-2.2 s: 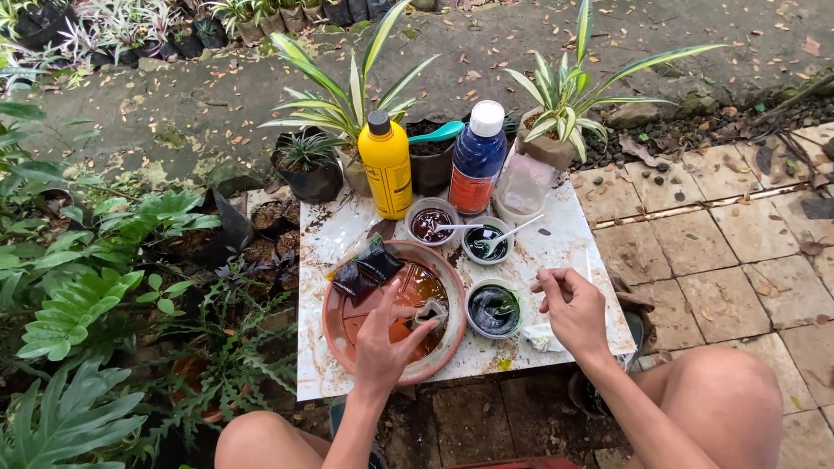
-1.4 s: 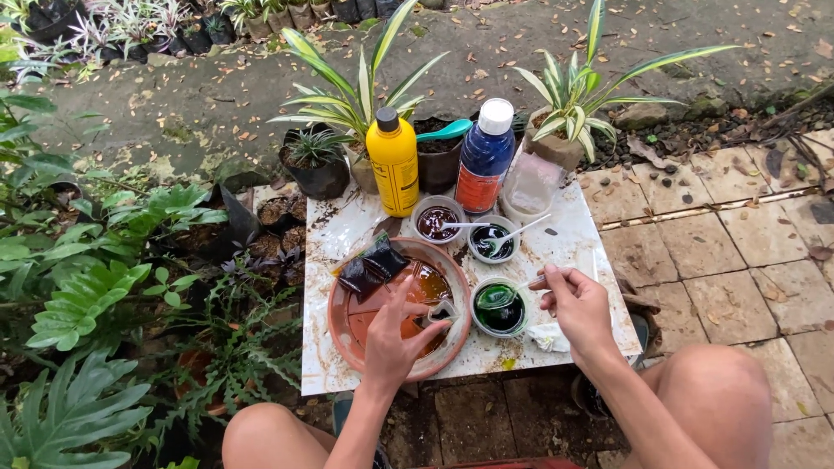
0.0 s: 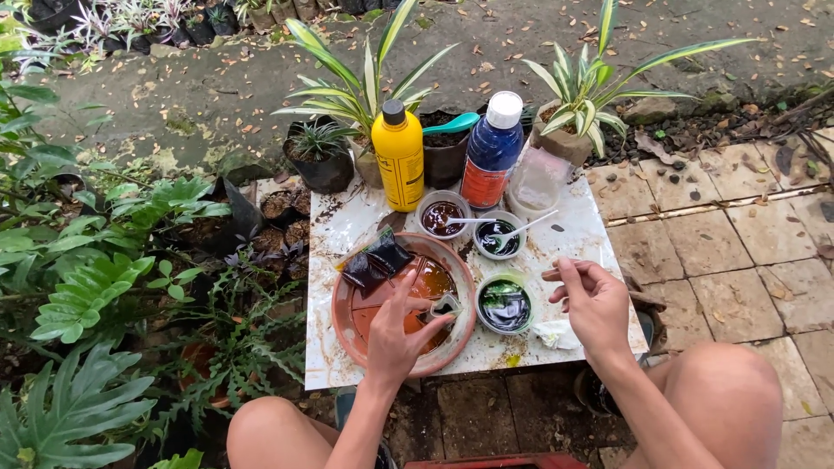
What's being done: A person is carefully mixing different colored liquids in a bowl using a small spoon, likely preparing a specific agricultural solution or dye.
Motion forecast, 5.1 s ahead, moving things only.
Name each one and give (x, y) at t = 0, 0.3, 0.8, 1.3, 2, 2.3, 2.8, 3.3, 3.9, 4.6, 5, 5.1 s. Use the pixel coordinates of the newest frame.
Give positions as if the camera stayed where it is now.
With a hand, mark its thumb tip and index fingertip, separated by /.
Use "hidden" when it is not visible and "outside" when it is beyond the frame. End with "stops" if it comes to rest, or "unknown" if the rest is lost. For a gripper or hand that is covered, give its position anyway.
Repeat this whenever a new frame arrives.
small clear plastic pouch: (442, 307) (443, 308) (441, 306) (441, 307) (442, 307) (440, 308) (438, 313) (429, 327) (431, 330) (434, 328) (442, 326) (442, 327)
left hand: (451, 318)/(415, 271) (449, 316)/(414, 271) (446, 315)/(409, 270) (442, 320)/(402, 272) (443, 324)/(404, 277) (444, 325)/(406, 278) (444, 329)/(402, 280) (434, 345)/(396, 289) (418, 340)/(413, 322) (416, 332)/(419, 324) (424, 331)/(427, 323) (423, 332)/(427, 323)
right hand: (564, 258)/(554, 267) (561, 269)/(556, 276) (544, 272)/(540, 278) (550, 268)/(582, 250) (456, 324)/(453, 309) (456, 324)/(452, 310) (457, 323)/(451, 312) (449, 335)/(442, 327) (453, 336)/(445, 328) (457, 333)/(450, 327) (463, 328)/(455, 321) (462, 327)/(454, 321)

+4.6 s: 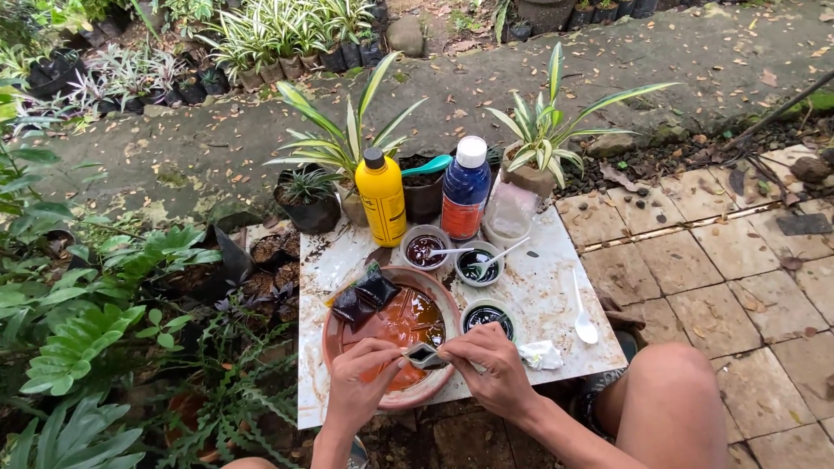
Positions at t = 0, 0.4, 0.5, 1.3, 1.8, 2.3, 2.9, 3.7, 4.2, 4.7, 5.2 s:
left hand: (405, 360)/(407, 351) (412, 357)/(415, 350) (412, 359)/(414, 350) (404, 352)/(407, 344) (404, 350)/(408, 343) (408, 351)/(409, 342) (432, 361)/(429, 352) (407, 355)/(409, 345) (412, 362)/(415, 353) (427, 366)/(418, 346) (431, 359)/(418, 342)

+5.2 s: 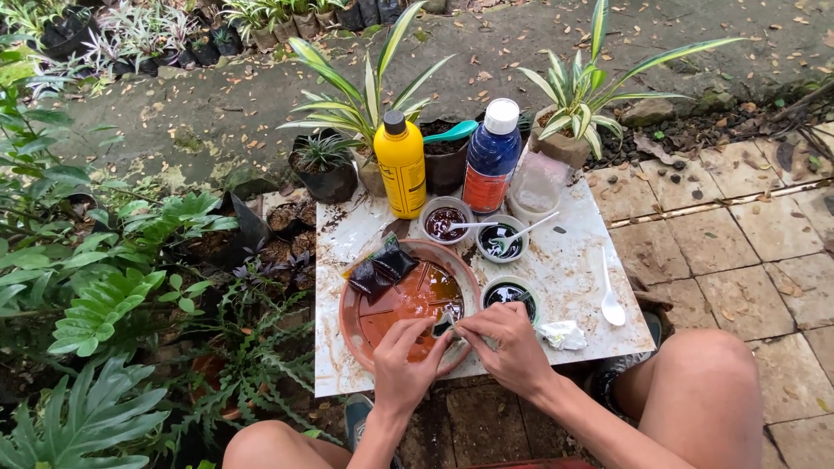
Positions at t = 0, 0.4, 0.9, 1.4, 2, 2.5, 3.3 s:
small clear plastic pouch: (446, 327) (445, 327) (446, 333) (450, 333) (449, 330) (450, 331) (431, 320)
left hand: (449, 337)/(436, 319) (448, 337)/(437, 319) (446, 339)/(436, 310) (450, 344)/(436, 305) (452, 346)/(436, 304) (452, 344)/(432, 301) (434, 333)/(404, 289)
right hand: (458, 337)/(453, 328) (457, 341)/(452, 331) (455, 344)/(452, 334) (467, 337)/(450, 323) (468, 337)/(453, 313) (470, 335)/(449, 317) (551, 266)/(563, 268)

